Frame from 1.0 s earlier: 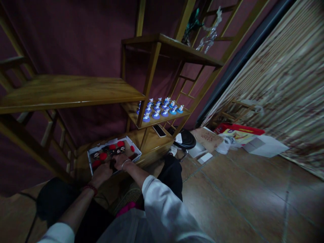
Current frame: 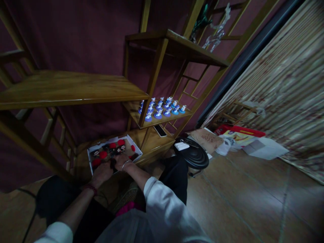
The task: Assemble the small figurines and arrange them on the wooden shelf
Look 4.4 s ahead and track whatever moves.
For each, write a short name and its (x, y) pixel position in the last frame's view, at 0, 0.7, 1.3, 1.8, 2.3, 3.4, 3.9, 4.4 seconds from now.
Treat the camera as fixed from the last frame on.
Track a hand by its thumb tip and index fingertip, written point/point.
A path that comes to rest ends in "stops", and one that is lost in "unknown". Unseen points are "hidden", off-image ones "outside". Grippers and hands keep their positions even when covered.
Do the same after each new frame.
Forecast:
left hand: (112, 167)/(114, 165) (110, 169)/(114, 166) (111, 168)/(115, 166) (111, 168)/(115, 166) (111, 169)/(115, 166) (110, 162)/(113, 159) (106, 162)/(109, 157) (104, 160)/(105, 156)
right hand: (116, 165)/(113, 162) (115, 166)/(114, 163) (116, 168)/(114, 164) (115, 168)/(114, 164) (116, 168)/(114, 164) (115, 165)/(113, 163) (111, 159)/(110, 159) (108, 156)/(106, 154)

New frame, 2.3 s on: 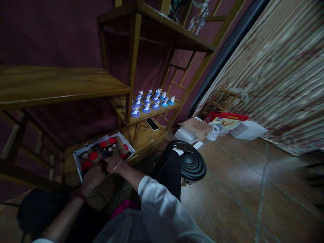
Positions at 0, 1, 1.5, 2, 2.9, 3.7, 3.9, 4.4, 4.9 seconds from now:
left hand: (101, 170)/(106, 166) (100, 163)/(104, 159) (96, 163)/(99, 157) (93, 161)/(95, 158) (96, 154)/(97, 153) (96, 156)/(96, 153) (96, 154)/(96, 153) stops
right hand: (107, 168)/(105, 165) (106, 165)/(104, 163) (101, 160)/(100, 159) (98, 157)/(96, 155) (97, 156)/(95, 154) (97, 157)/(95, 154) (98, 156)/(95, 152) (98, 152)/(95, 150) (100, 153)/(97, 149)

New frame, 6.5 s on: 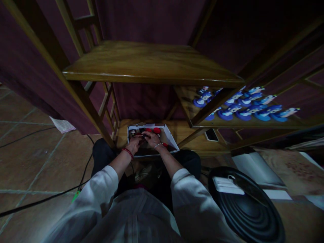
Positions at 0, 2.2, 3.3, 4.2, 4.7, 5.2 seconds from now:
small figurine with black hat and red outfit: (143, 136) (151, 135) (147, 134) stops
right hand: (146, 138)/(141, 134) (153, 136)/(151, 132) (147, 133)/(146, 129) stops

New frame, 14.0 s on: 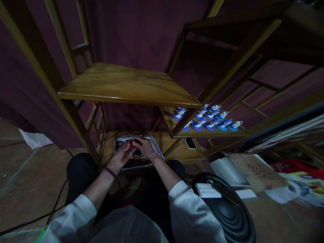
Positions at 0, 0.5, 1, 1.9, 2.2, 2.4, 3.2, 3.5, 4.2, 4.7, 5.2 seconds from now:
small figurine with black hat and red outfit: (134, 143) (131, 149) (131, 149) (129, 148) (131, 148) (133, 149) (140, 145) (142, 144) (152, 122) (142, 89) (127, 62)
round red figurine base: (131, 145) (128, 152) (128, 153) (127, 152) (128, 152) (130, 154) (138, 153) (140, 151) (148, 135) (137, 104) (126, 78)
left hand: (130, 145)/(130, 142) (127, 151)/(127, 147) (126, 151)/(127, 149) (125, 152)/(125, 149) (127, 152)/(127, 149) (128, 152)/(128, 148) (141, 157)/(138, 145) (143, 162)/(142, 142) (153, 148)/(145, 123) (142, 115)/(137, 96) (109, 77)/(114, 70)
right hand: (133, 144)/(132, 140) (131, 150)/(129, 142) (132, 150)/(131, 142) (128, 156)/(127, 145) (130, 157)/(129, 145) (130, 160)/(129, 145) (137, 160)/(137, 143) (140, 161)/(140, 142) (151, 146)/(144, 118) (140, 118)/(136, 86) (127, 87)/(123, 62)

